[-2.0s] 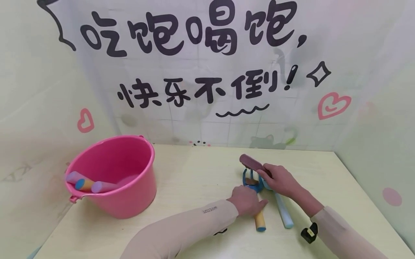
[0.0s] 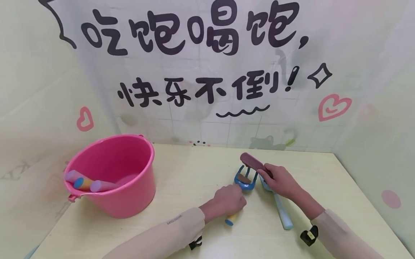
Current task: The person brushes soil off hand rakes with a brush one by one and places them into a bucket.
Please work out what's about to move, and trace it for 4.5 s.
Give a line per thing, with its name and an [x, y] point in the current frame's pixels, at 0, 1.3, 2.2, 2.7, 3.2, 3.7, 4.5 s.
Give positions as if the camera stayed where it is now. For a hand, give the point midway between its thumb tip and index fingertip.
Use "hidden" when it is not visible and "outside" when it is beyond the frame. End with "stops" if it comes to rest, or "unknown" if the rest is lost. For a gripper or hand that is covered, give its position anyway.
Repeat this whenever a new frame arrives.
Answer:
dark blue hand rake with yellow handle: [241, 193] [226, 187] [224, 185] [224, 184] [224, 185] [225, 184] [227, 182]
brown brush with white bristles: [258, 165] [237, 170] [234, 174] [234, 171] [237, 166] stops
left hand: [234, 202] [225, 190] [222, 188] [221, 186] [222, 185] [222, 186] [225, 184]
right hand: [256, 175] [233, 177] [229, 181] [229, 176] [232, 172] [233, 171] [236, 169]

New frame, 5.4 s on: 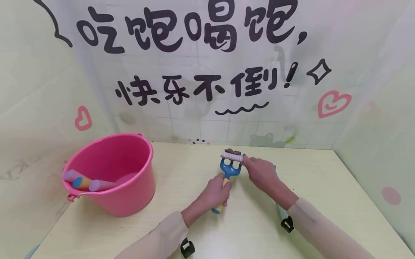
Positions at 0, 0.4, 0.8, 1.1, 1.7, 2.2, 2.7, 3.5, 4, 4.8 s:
dark blue hand rake with yellow handle: [226, 179] [227, 179] [225, 180] [222, 178] [217, 176] [209, 175] [204, 175] [189, 172] [185, 171] [158, 164]
brown brush with white bristles: [240, 159] [240, 158] [243, 157] [247, 154] [256, 155] [259, 157] [260, 161] [261, 164] [261, 165] [264, 165]
left hand: [225, 182] [226, 181] [225, 182] [222, 180] [217, 179] [209, 179] [203, 179] [189, 178] [185, 176] [160, 174]
right hand: [240, 164] [241, 163] [242, 161] [244, 161] [251, 163] [255, 165] [259, 170] [260, 172] [260, 173] [264, 174]

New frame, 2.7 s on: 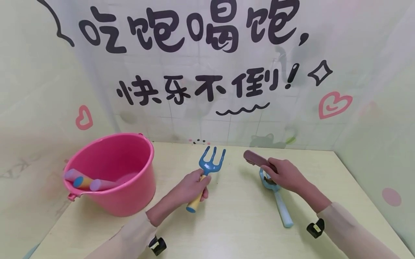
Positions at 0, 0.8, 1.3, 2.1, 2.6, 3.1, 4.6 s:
dark blue hand rake with yellow handle: [205, 176] [190, 172] [186, 171] [159, 164] [138, 158] [111, 161] [106, 157]
brown brush with white bristles: [261, 162] [262, 164] [261, 165] [265, 165] [267, 166] [270, 166] [272, 166]
left hand: [204, 179] [190, 179] [186, 176] [161, 173] [138, 169] [115, 170] [105, 166]
right hand: [260, 170] [261, 173] [260, 174] [265, 175] [267, 176] [271, 176] [273, 176]

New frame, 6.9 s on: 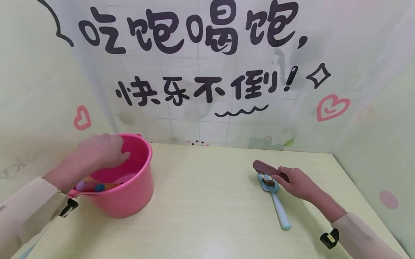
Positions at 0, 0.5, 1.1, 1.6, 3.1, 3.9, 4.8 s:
left hand: [116, 161] [140, 148] [193, 177] [221, 201] [261, 205] [273, 206] [268, 210]

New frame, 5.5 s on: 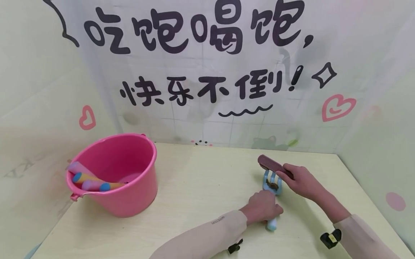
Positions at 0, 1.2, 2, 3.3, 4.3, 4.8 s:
light blue hand rake: [272, 198] [249, 191] [218, 185] [216, 184] [219, 182] [219, 182]
brown brush with white bristles: [275, 166] [276, 161] [269, 163] [230, 169] [229, 168] [229, 162]
left hand: [269, 210] [244, 200] [216, 190] stops
right hand: [274, 176] [274, 171] [269, 172] [228, 176] [228, 174] [227, 168]

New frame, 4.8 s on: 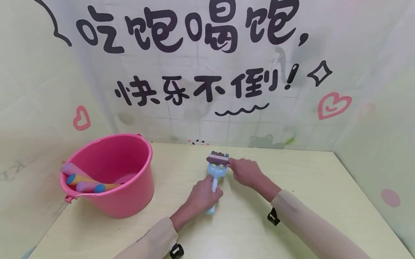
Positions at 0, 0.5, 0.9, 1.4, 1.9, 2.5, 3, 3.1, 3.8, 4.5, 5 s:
light blue hand rake: [215, 181] [216, 181] [217, 179] [217, 178] [218, 179] [218, 181] [212, 180] [211, 181] [201, 185] [185, 181] [176, 174]
brown brush with white bristles: [226, 161] [227, 159] [227, 160] [228, 158] [229, 158] [229, 159] [235, 158] [238, 159] [251, 159] [256, 163] [256, 163]
left hand: [211, 188] [212, 187] [214, 185] [214, 185] [215, 185] [215, 186] [209, 186] [208, 186] [197, 189] [182, 186] [174, 180]
right hand: [224, 167] [225, 164] [227, 164] [228, 163] [228, 162] [229, 164] [234, 164] [236, 165] [249, 168] [254, 172] [255, 173]

